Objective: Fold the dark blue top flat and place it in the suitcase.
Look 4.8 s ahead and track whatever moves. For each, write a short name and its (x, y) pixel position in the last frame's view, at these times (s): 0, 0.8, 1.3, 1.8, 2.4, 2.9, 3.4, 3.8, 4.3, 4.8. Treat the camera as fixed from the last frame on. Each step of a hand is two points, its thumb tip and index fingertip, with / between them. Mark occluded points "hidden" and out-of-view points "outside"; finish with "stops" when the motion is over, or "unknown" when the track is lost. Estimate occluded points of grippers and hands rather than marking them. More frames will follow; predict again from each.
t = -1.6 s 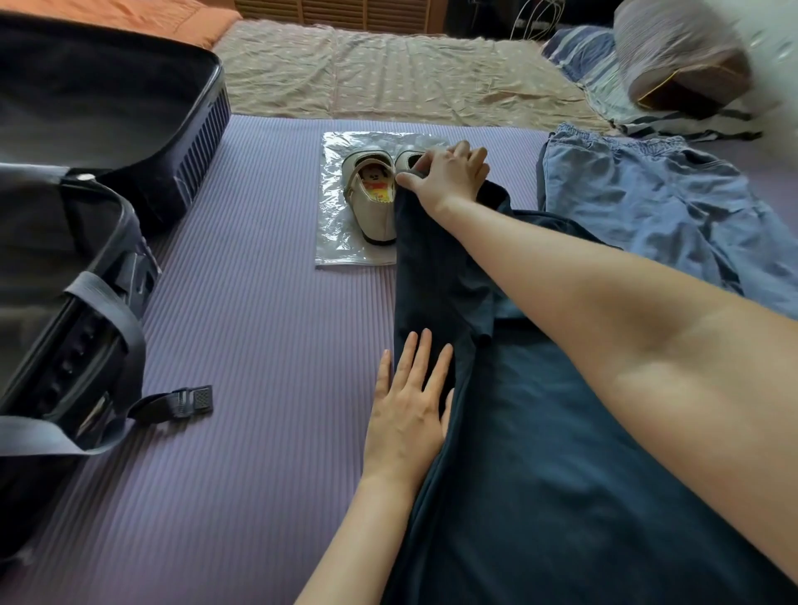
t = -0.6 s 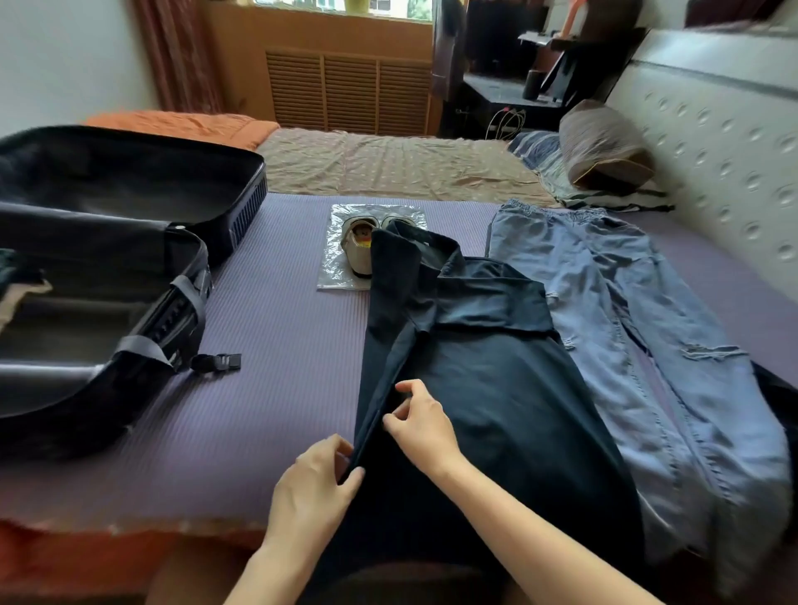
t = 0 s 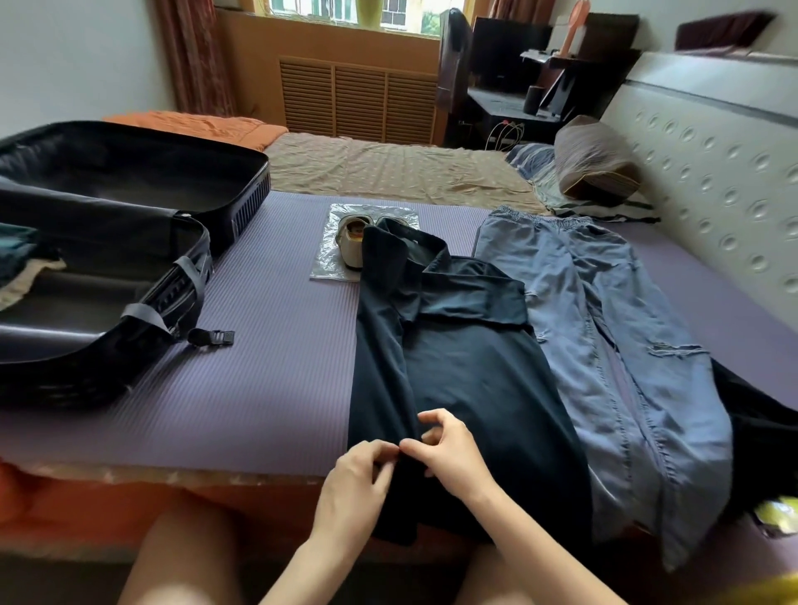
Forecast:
left hand: (391, 458)/(402, 449) (353, 451)/(343, 433) (346, 450)/(344, 428) (385, 413)/(377, 370) (384, 383)/(375, 350) (403, 375)/(391, 342) (405, 366)/(390, 351) (407, 379)/(395, 352) (435, 371)/(426, 344) (466, 308)/(464, 304)
right hand: (400, 443)/(414, 419) (415, 454)/(427, 422) (415, 444)/(426, 422) (399, 350)/(413, 347) (417, 332)/(426, 335) (401, 321)/(420, 315) (416, 318)/(433, 301) (412, 362)/(410, 342) (515, 360)/(515, 346) (533, 349)/(544, 352)

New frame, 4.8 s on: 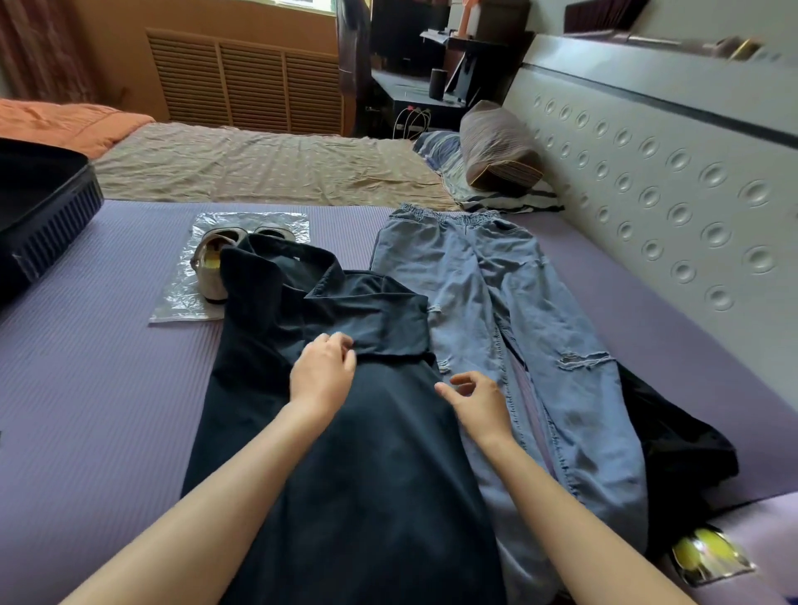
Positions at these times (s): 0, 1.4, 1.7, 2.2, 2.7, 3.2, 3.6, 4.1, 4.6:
dark blue top: (343, 412) (323, 399) (283, 399) (283, 411) (264, 440) (265, 456) (272, 456) (273, 453) (270, 468)
left hand: (348, 348)/(347, 341) (371, 319)/(364, 307) (277, 322)/(266, 311) (255, 353)/(232, 335) (226, 572)/(226, 546) outside/(238, 586) outside/(223, 575) outside/(187, 594) outside
right hand: (434, 387)/(447, 387) (407, 432)/(411, 425) (295, 447)/(297, 429) (304, 488)/(309, 471) outside outside outside/(376, 574) outside/(384, 588) outside

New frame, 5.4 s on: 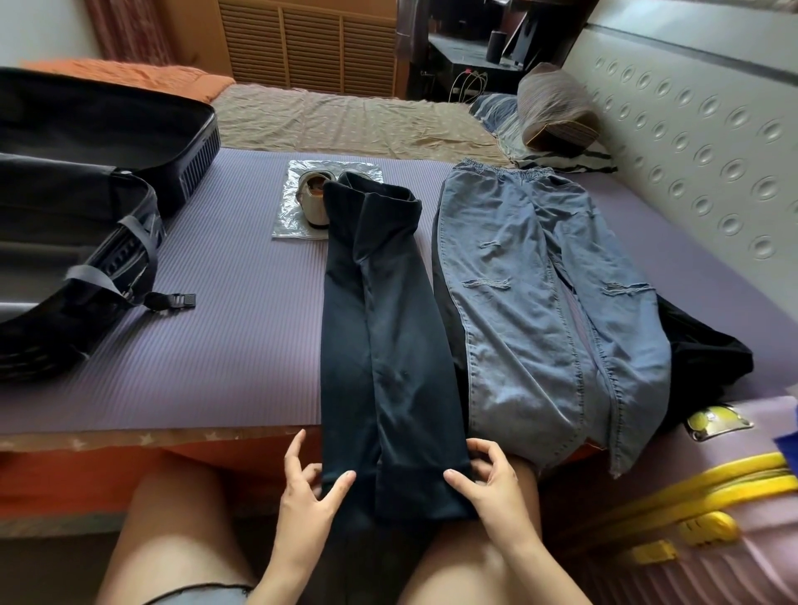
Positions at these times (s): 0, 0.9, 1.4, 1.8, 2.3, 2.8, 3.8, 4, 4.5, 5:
dark blue top: (385, 337) (386, 334) (387, 336) (384, 328) (378, 299) (379, 298) (371, 310) (369, 307) (370, 298) (376, 299)
left hand: (357, 479)/(309, 428) (391, 475)/(381, 468) (373, 479)/(361, 454) (342, 420)/(321, 393) (332, 300)/(307, 299) (331, 365)/(309, 343) (323, 396)/(330, 362) (313, 373)/(326, 361) (313, 283)/(316, 291) (323, 305)/(302, 289)
right hand: (446, 479)/(460, 449) (444, 483)/(457, 444) (451, 483)/(467, 443) (461, 422)/(471, 399) (437, 317)/(449, 314) (444, 369)/(458, 346) (417, 402)/(410, 369) (421, 385)/(414, 366) (436, 300)/(427, 300) (416, 322)/(439, 299)

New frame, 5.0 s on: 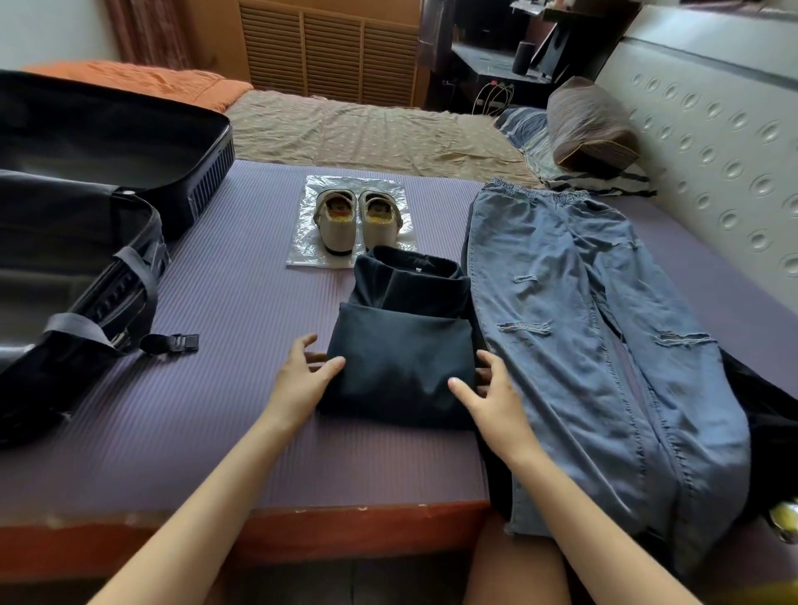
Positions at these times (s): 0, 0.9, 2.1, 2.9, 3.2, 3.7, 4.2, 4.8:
dark blue top: (401, 346) (408, 378) (404, 377) (413, 344) (409, 350) (409, 348) (405, 349) (288, 322)
left hand: (344, 356)/(319, 333) (382, 415)/(386, 358) (339, 424)/(343, 412) (368, 281)/(351, 284) (365, 310)/(344, 306) (360, 321)/(355, 305) (365, 330)/(353, 303) (241, 300)/(234, 262)
right hand: (450, 380)/(475, 351) (422, 444)/(443, 378) (478, 446)/(459, 430) (462, 319)/(493, 300) (455, 326)/(483, 315) (461, 345)/(486, 339) (452, 343)/(470, 328) (369, 310)/(375, 281)

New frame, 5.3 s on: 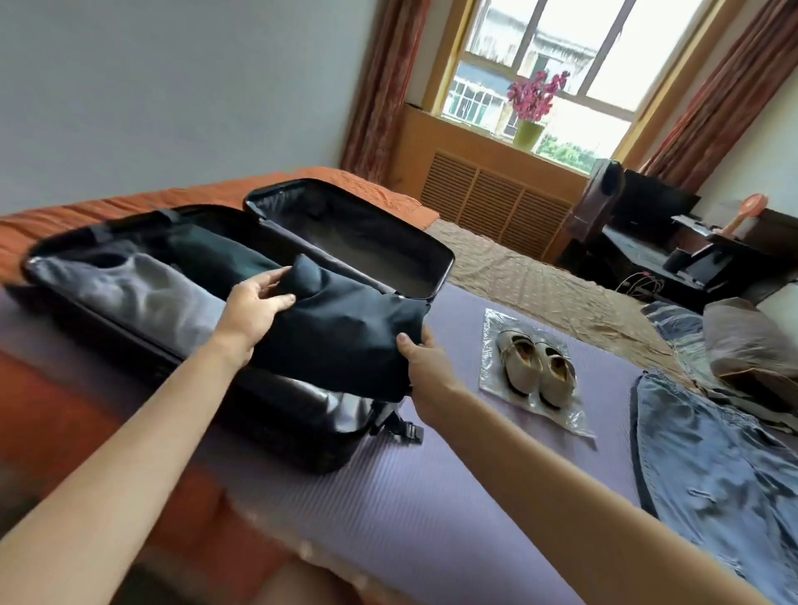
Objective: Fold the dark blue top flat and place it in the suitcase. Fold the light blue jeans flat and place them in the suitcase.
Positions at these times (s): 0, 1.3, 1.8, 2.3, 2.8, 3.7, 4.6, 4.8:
dark blue top: (339, 331) (186, 310) (187, 311) (193, 301) stops
light blue ripped jeans: (723, 480) (723, 480) (723, 480) (723, 480) (723, 480) outside outside outside
left hand: (294, 300)/(296, 270) (164, 260)/(167, 242) (198, 250)/(202, 232) (428, 328)/(437, 317) (610, 478)/(610, 463) (670, 519)/(659, 514) (663, 535)/(674, 552) (665, 504)/(651, 495)
right hand: (391, 335)/(403, 312) (178, 308)/(227, 289) (221, 307)/(267, 278) (450, 359)/(472, 338) (640, 486)/(654, 467) (721, 593)/(705, 574) (690, 559)/(697, 540) (712, 573)/(700, 551)

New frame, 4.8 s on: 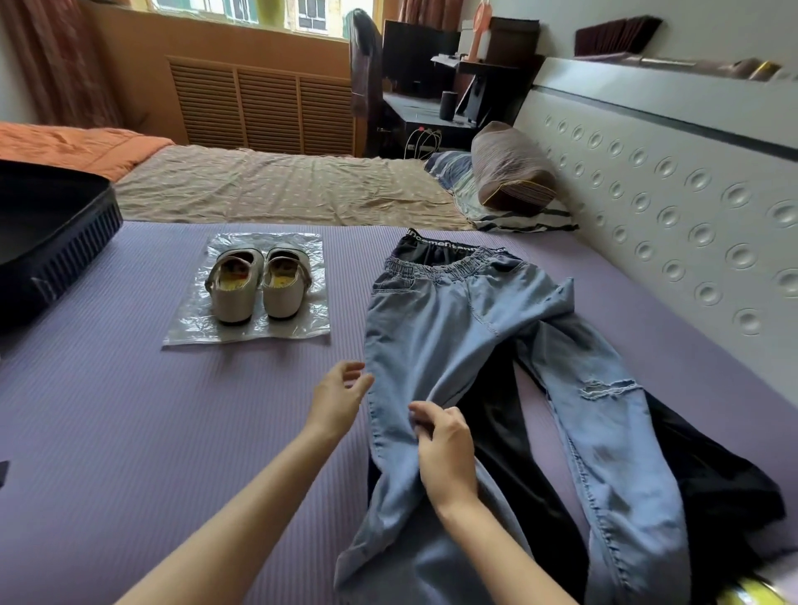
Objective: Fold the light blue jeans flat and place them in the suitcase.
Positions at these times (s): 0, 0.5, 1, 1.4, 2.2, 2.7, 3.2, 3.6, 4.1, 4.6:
light blue ripped jeans: (486, 368) (478, 383) (429, 397) (425, 400) (255, 450) (215, 479) (213, 469) (145, 467) (165, 482) (186, 501)
left hand: (370, 376)/(365, 370) (345, 381)/(337, 359) (234, 494)/(251, 473) (306, 385)/(282, 353) (39, 495)/(29, 428) (71, 437)/(48, 422) (54, 457)/(44, 423) outside (90, 458)/(95, 471) (246, 402)/(250, 399)
right hand: (418, 422)/(407, 405) (396, 438)/(401, 413) (356, 429)/(377, 389) (365, 406)/(391, 365) (207, 440)/(207, 411) (248, 335)/(273, 306) (239, 299)/(243, 294) (40, 252)/(30, 253) (136, 353)/(132, 321) (364, 455)/(378, 428)

